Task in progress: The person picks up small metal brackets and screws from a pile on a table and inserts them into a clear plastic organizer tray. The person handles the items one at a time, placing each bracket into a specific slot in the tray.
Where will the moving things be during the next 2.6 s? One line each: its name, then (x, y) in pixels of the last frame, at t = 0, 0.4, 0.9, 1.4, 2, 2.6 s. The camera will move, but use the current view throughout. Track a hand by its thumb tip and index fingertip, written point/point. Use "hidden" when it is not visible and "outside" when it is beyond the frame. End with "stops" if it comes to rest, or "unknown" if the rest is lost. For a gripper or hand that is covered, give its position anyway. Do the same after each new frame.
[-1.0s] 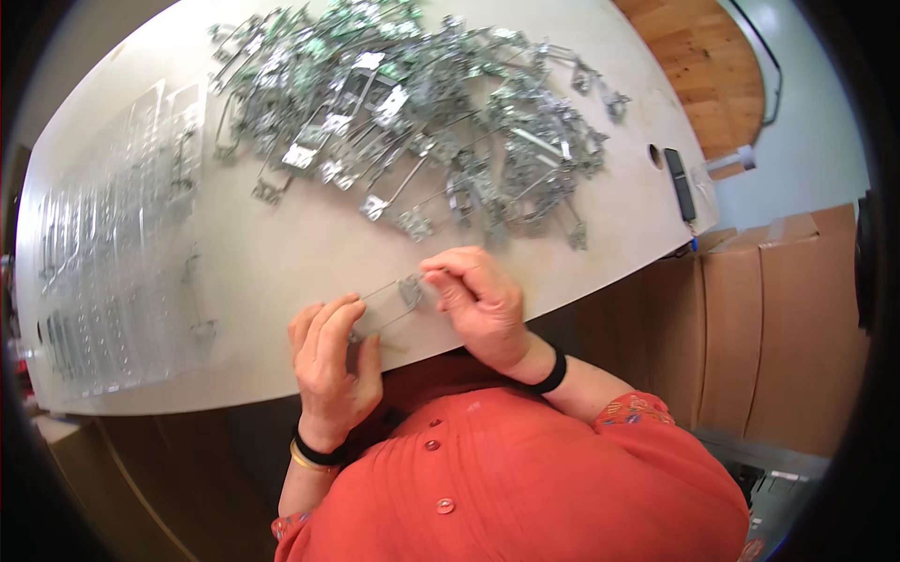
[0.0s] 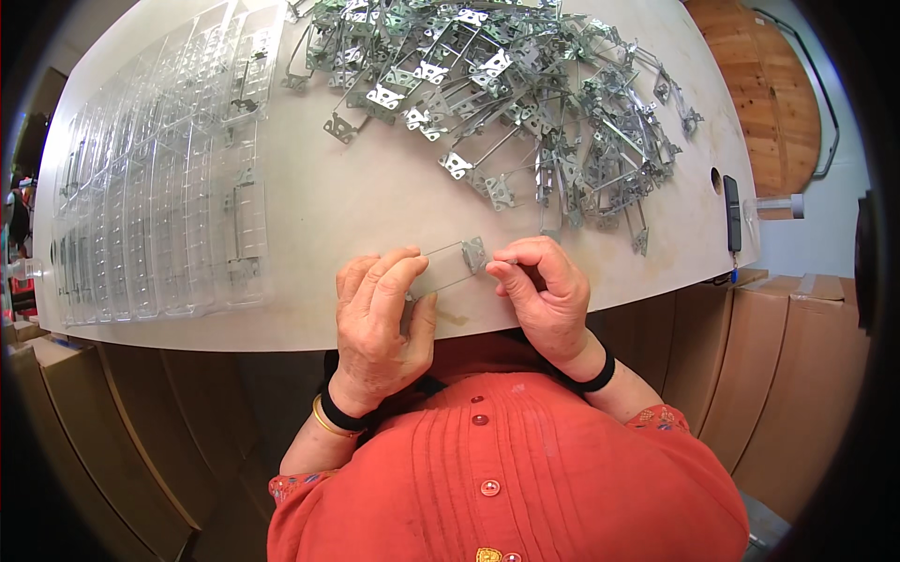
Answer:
right hand: (496, 265)/(498, 255) (488, 267)/(496, 259) (484, 269)/(496, 261) stops

